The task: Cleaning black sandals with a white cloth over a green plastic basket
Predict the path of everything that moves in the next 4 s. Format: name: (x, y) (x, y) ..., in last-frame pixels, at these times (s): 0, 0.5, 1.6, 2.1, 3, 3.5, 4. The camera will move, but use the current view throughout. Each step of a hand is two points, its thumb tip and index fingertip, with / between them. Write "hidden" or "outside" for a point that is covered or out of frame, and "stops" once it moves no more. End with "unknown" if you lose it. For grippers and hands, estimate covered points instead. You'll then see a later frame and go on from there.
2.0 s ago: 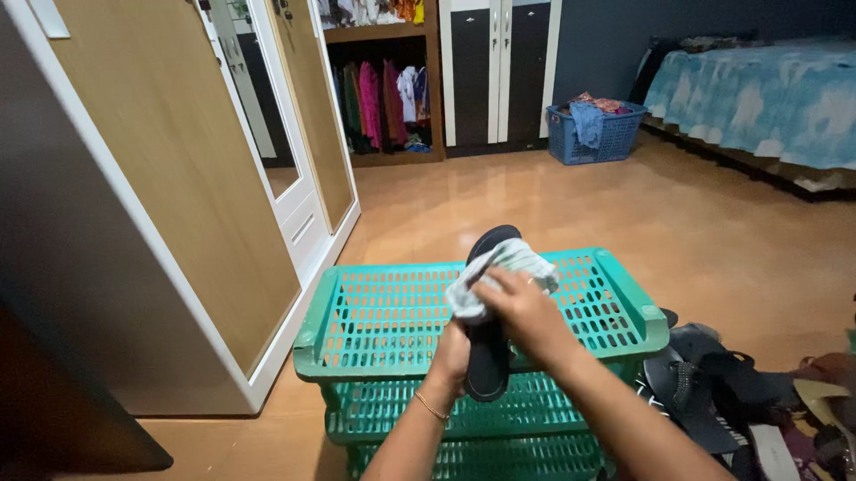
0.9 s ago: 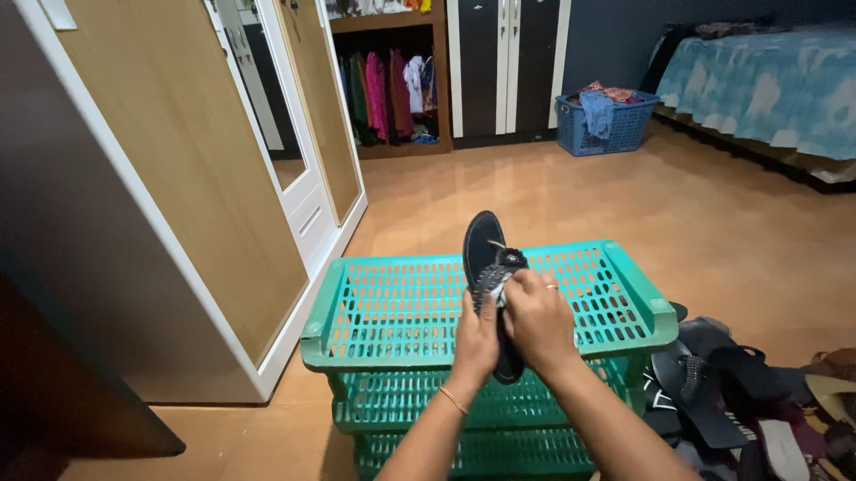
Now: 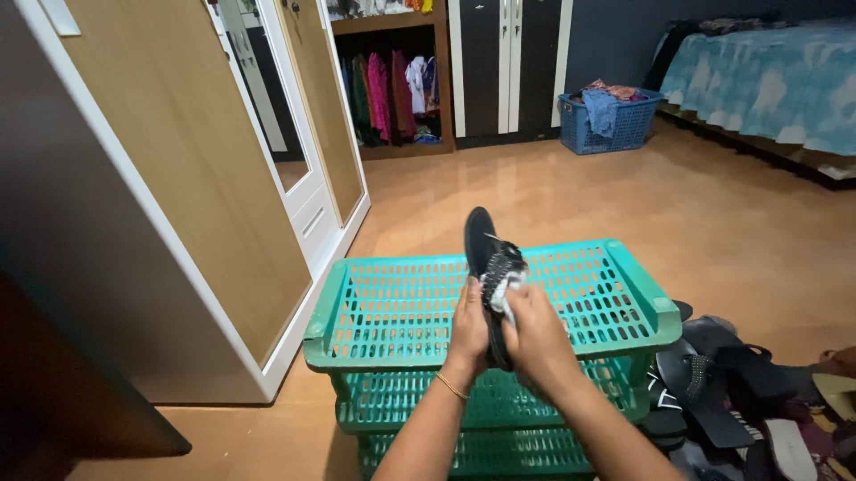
black thong sandal with flower: (490, 287) (484, 284) (484, 282) (499, 292) (480, 276) (494, 280) (509, 314)
white checked cloth: (507, 293) (487, 311) (527, 314) (537, 279) (510, 297) (499, 309) (521, 279)
left hand: (478, 278)/(488, 273) (457, 285)/(490, 283) (472, 270)/(488, 288) (471, 282)/(509, 307) (460, 282)/(455, 275) (467, 280)/(508, 280) (511, 330)/(513, 303)
right hand: (506, 320)/(500, 302) (509, 349)/(489, 316) (531, 310)/(523, 281) (547, 292)/(533, 257) (500, 330)/(485, 299) (513, 347)/(499, 310) (503, 302)/(485, 293)

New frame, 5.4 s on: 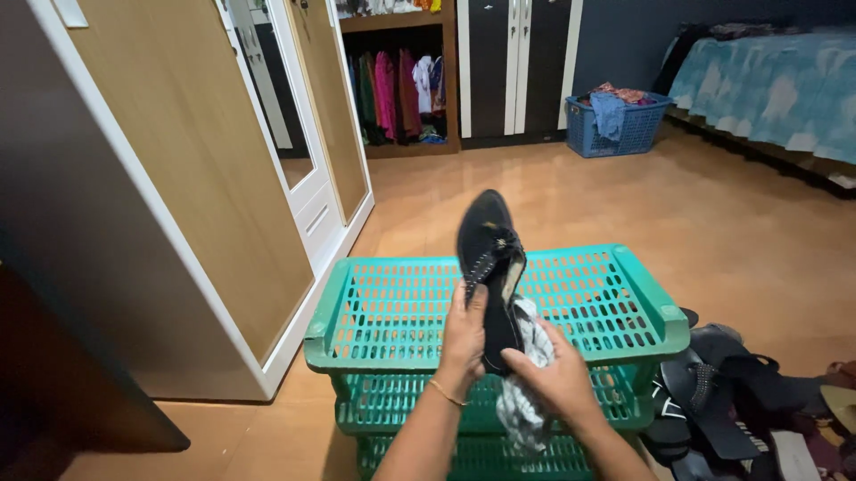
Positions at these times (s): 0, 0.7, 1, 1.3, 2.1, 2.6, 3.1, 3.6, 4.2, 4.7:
black thong sandal with flower: (491, 278) (473, 298) (489, 324) (485, 320) (475, 307) (455, 306) (480, 318) (487, 329) (512, 311) (493, 312)
white checked cloth: (527, 374) (482, 342) (485, 271) (515, 266) (488, 281) (497, 342) (512, 326) (506, 274) (550, 285) (525, 269)
left hand: (481, 286)/(474, 271) (445, 303)/(496, 314) (486, 325)/(517, 333) (470, 310)/(509, 326) (467, 293)/(497, 296) (438, 293)/(478, 294) (469, 305)/(502, 307) (486, 322)/(507, 328) (507, 339)/(475, 296) (483, 320)/(482, 298)
right hand: (507, 353)/(527, 320) (487, 376)/(466, 357) (507, 280)/(493, 267) (535, 274)/(518, 241) (501, 314)/(476, 285) (506, 371)/(488, 360) (523, 312)/(508, 308) (519, 270)/(500, 257) (535, 256)/(535, 253) (541, 293)/(526, 269)

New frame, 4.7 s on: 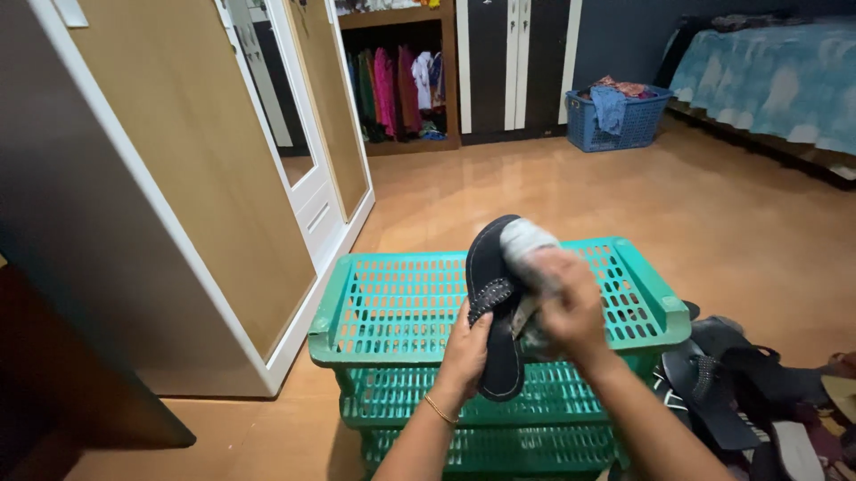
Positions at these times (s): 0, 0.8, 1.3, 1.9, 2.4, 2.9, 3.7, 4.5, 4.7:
black thong sandal with flower: (498, 305) (468, 286) (479, 291) (478, 290) (447, 285) (488, 321) (466, 288) (445, 284) (412, 292)
white checked cloth: (530, 261) (518, 320) (500, 357) (493, 326) (500, 355) (498, 263) (494, 295) (488, 342) (453, 339)
left hand: (488, 313)/(487, 291) (453, 285)/(455, 279) (462, 310)/(463, 295) (455, 299)/(460, 293) (423, 291)/(458, 280) (465, 309)/(486, 303) (446, 283)/(485, 274) (424, 269)/(422, 271) (370, 273)/(365, 260)
right hand: (546, 284)/(531, 261) (552, 322)/(545, 286) (494, 308)/(495, 304) (491, 308)/(489, 296) (493, 383)/(486, 355) (511, 269)/(494, 254) (505, 317)/(478, 300) (445, 295)/(454, 304) (417, 296)/(425, 302)

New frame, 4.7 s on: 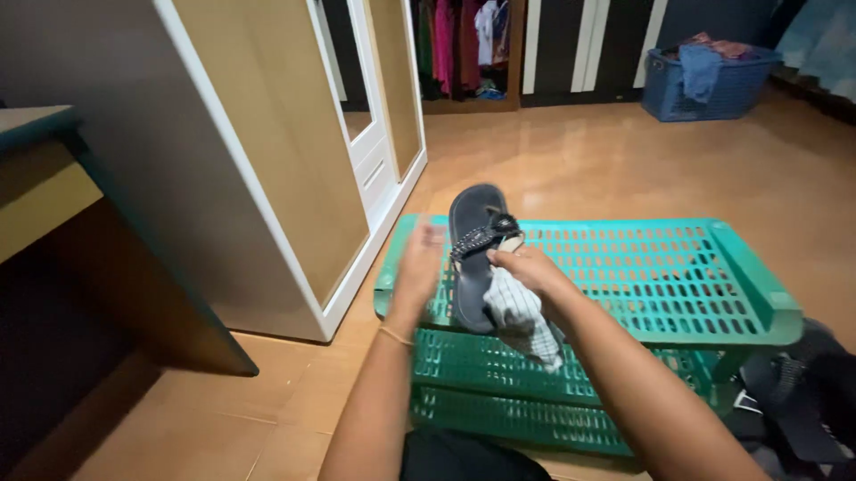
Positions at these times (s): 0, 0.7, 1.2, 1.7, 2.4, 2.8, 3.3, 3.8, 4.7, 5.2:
black thong sandal with flower: (477, 257) (432, 255) (434, 257) (416, 247) stops
black thong sandal with flower: hidden hidden outside outside outside outside outside (588, 437) (546, 350) (533, 294)
white checked cloth: (519, 310) (462, 297) (553, 326) outside outside outside outside outside (589, 388) (580, 311)
left hand: (439, 234)/(432, 220) (421, 275)/(413, 256) (444, 310)/(433, 273) (429, 289)/(429, 270) (529, 446)/(549, 439) (545, 450)/(550, 444) outside/(710, 454) (580, 446)/(605, 472) (555, 390)/(554, 362) (514, 306)/(534, 299)
right hand: (485, 262)/(490, 269) (433, 255)/(449, 262) (530, 269)/(524, 289) outside outside outside outside (775, 457)/(745, 436) (580, 435)/(563, 401) (553, 354)/(548, 345)

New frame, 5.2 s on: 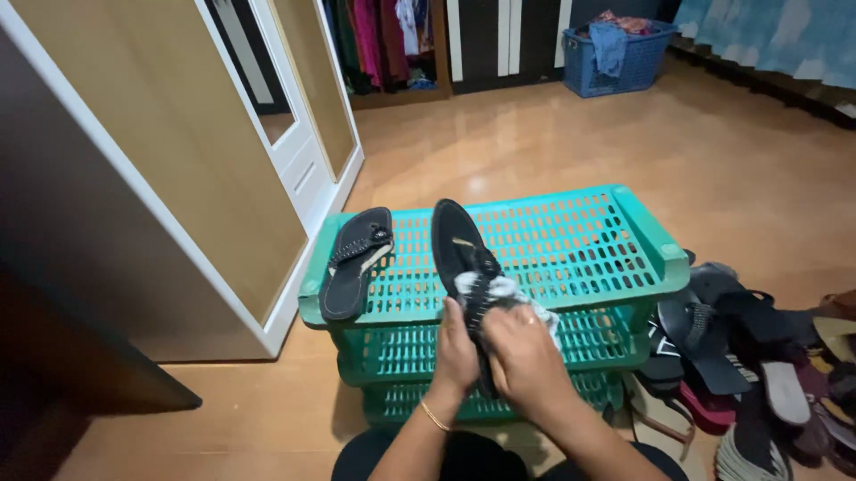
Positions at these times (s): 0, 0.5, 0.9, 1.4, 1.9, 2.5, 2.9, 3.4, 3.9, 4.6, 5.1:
black thong sandal with flower: (468, 287) (445, 246) (467, 296) (475, 292) (456, 252) (456, 253) (455, 244) (448, 240) (435, 255) (504, 327) (496, 317)
white checked cloth: (511, 299) (478, 280) (491, 228) (488, 201) (481, 318) (508, 301) (508, 302) (484, 299) (543, 372) (542, 235) (554, 239)
left hand: (449, 303)/(471, 292) (434, 246)/(440, 245) (490, 321)/(484, 289) (484, 328)/(482, 308) (454, 266)/(480, 266) (444, 262)/(467, 264) (441, 251)/(461, 243) (445, 253)/(450, 236) (434, 254)/(437, 256) (497, 339)/(490, 297) (491, 324)/(487, 296)
right hand: (490, 347)/(484, 338) (484, 318)/(468, 293) (511, 259)/(492, 247) (499, 229)/(491, 222) (491, 322)/(490, 323) (470, 293)/(466, 281) (472, 287)/(470, 268) (484, 325)/(465, 281) (561, 367)/(551, 322) (551, 228)/(533, 207) (556, 230)/(540, 206)

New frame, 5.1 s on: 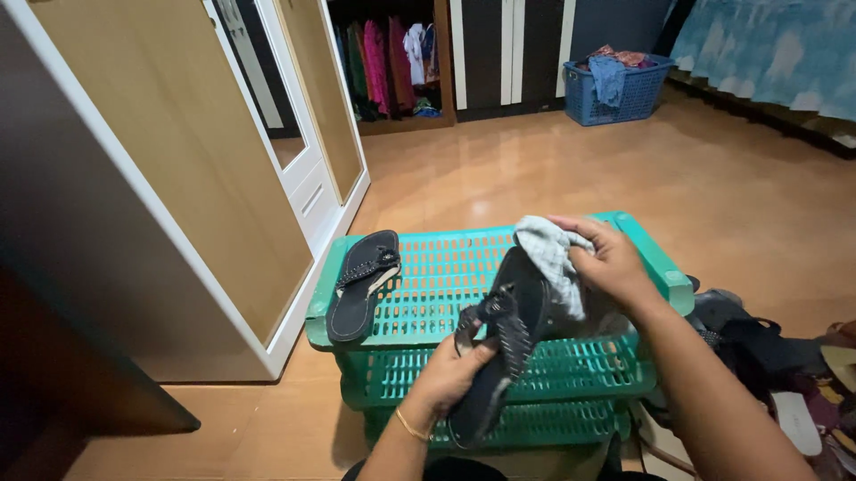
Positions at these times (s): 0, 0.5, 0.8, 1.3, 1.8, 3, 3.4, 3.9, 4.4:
black thong sandal with flower: (502, 341) (507, 302) (500, 301) (494, 280) (496, 256) (477, 270) (506, 302) (526, 281) (468, 270)
white checked cloth: (558, 265) (565, 285) (541, 284) (612, 255) (502, 320) (523, 318) (529, 275) (574, 307) (570, 270)
left hand: (497, 347)/(492, 320) (478, 329)/(503, 313) (472, 309)/(510, 321) (462, 298)/(501, 298) (478, 283)/(499, 279) (455, 280)/(498, 274) (479, 310)/(516, 320) (491, 301)/(514, 307) (465, 299)/(474, 282)
right hand: (560, 255)/(544, 232) (572, 220)/(564, 218) (556, 253)/(541, 210) (644, 205)/(648, 179) (521, 308)/(487, 297) (546, 328)/(525, 303) (528, 246)/(517, 238) (560, 232)/(553, 220) (588, 233)/(592, 213)

